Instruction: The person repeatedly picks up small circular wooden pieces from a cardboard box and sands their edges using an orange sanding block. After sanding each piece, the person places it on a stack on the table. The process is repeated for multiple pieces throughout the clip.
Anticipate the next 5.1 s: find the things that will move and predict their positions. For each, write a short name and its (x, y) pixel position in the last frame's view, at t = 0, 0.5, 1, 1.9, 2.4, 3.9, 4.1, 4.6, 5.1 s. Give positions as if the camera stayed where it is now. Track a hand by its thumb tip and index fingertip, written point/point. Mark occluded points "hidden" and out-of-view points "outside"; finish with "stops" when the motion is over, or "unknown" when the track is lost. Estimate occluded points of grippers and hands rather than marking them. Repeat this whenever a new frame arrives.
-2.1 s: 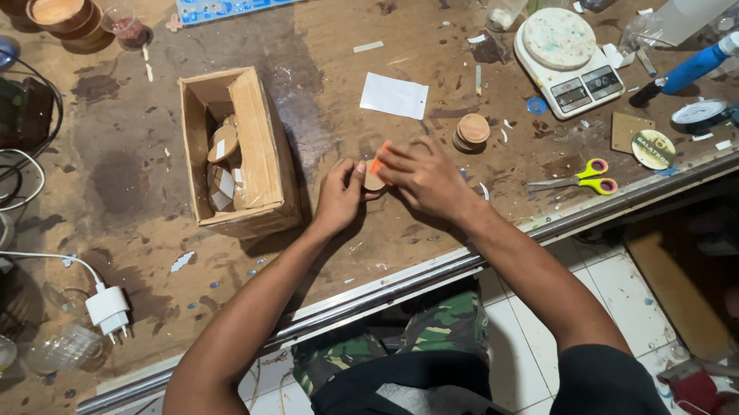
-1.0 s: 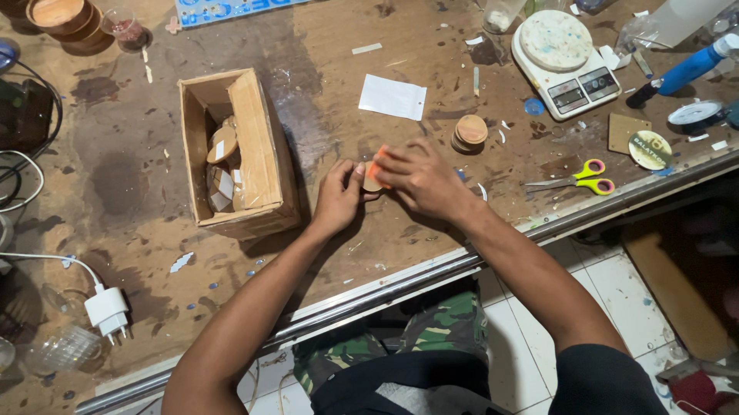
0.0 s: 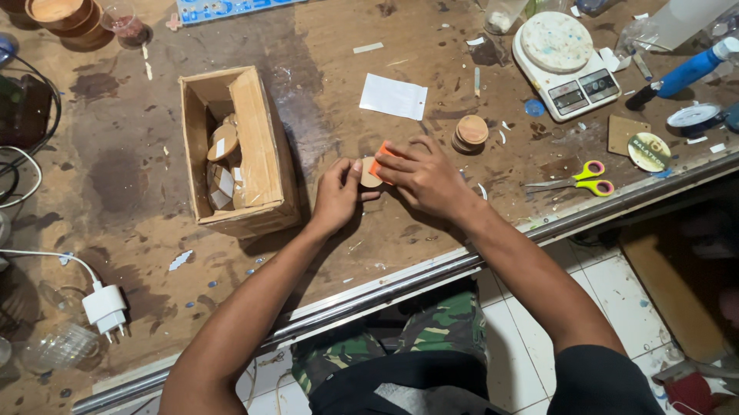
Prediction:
orange sanding pad: (381, 163) (374, 187) (371, 176) (380, 165) (373, 183) (373, 176) (376, 173) (373, 181) (384, 163)
right hand: (388, 185)/(372, 174) (386, 197)/(372, 191) (384, 198)/(367, 191) (387, 183)/(374, 174) (384, 198)/(368, 192) (385, 198)/(366, 188) (388, 187)/(372, 176) (386, 198)/(370, 193) (393, 181)/(377, 174)

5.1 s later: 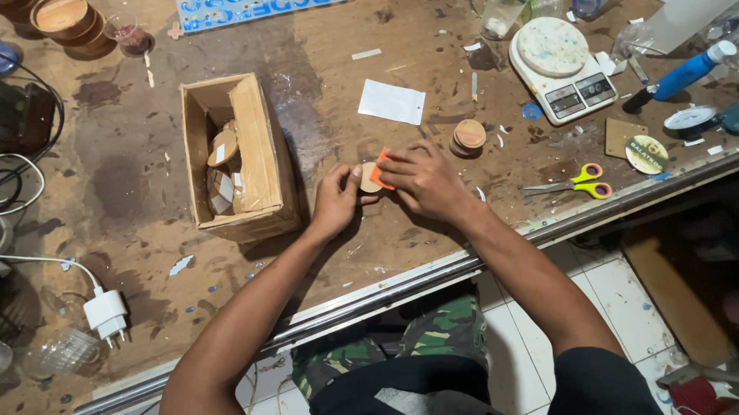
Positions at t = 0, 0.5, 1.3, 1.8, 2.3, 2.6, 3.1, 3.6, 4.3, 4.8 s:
orange sanding pad: (382, 168) (372, 190) (373, 186) (383, 165) (372, 187) (378, 179) (375, 183) (382, 169) (380, 172) (373, 188)
right hand: (391, 186)/(375, 179) (387, 204)/(368, 195) (387, 202)/(367, 195) (393, 186)/(375, 174) (388, 198)/(369, 189) (392, 191)/(373, 182) (389, 198)/(373, 194) (393, 184)/(376, 177) (391, 187)/(375, 178) (385, 204)/(370, 197)

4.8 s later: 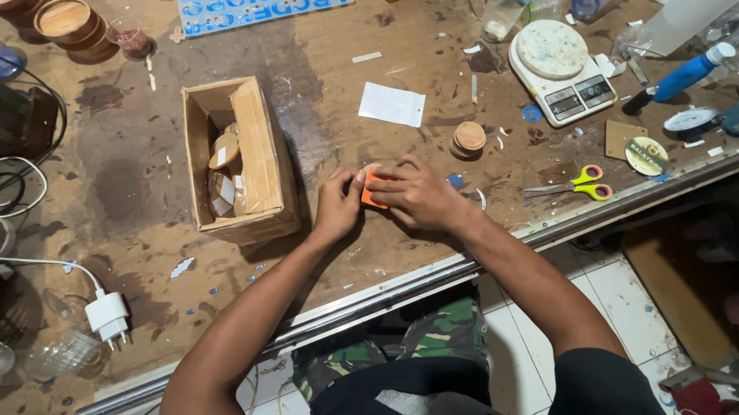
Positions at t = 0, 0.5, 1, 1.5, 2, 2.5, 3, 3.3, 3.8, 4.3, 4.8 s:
orange sanding pad: (373, 189) (379, 176) (374, 186) (382, 169) (400, 166) (418, 184) (418, 184) (418, 184) (418, 184) (417, 187) (408, 172)
round wooden disc: (372, 176) (376, 186) (369, 178) (368, 176) (367, 170) (379, 180) (423, 135) (474, 124) (468, 131) stops
left hand: (363, 171)/(368, 182) (361, 172)/(368, 181) (355, 168)/(362, 180) (354, 167)/(364, 179) (348, 164)/(361, 172) (364, 171)/(369, 181) (367, 171)/(372, 175) (368, 170)/(372, 175) (370, 171)/(373, 174) (371, 175)/(371, 174) (394, 201)/(391, 169)
right hand: (385, 205)/(370, 198) (389, 194)/(374, 189) (388, 200)/(374, 194) (390, 191)/(376, 183) (409, 167)/(397, 156) (375, 206)/(370, 166) (415, 158)/(421, 130) (459, 132)/(486, 111) (457, 142)/(477, 124) (409, 220)/(403, 177) (406, 184)/(402, 169)

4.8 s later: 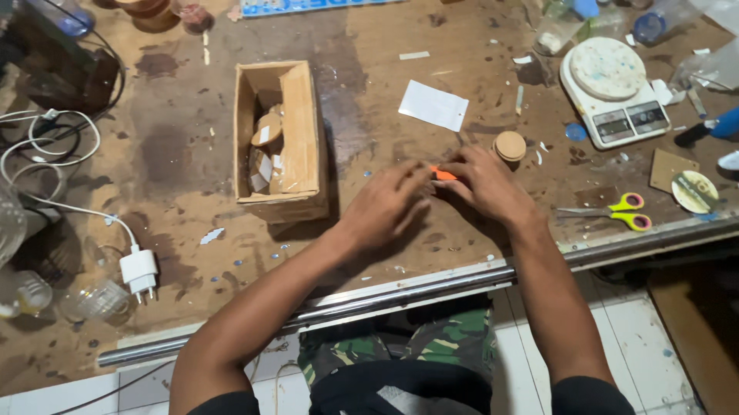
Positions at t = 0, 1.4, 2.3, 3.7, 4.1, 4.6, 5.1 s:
orange sanding pad: (445, 174) (448, 169) (468, 157) (464, 150) (450, 148) (450, 142) (446, 152)
round wooden disc: hidden hidden (427, 167) (421, 153) (419, 148) stops
left hand: (427, 200)/(429, 168) (262, 125)/(260, 129) (431, 175)/(434, 158) (414, 153)/(410, 152) (409, 147)/(406, 147) stops
right hand: (438, 186)/(436, 171) (455, 163)/(452, 157) (454, 161)/(462, 143) (447, 157)/(454, 148) (451, 156)/(437, 146) (425, 171)/(419, 158) (423, 176)/(421, 153)

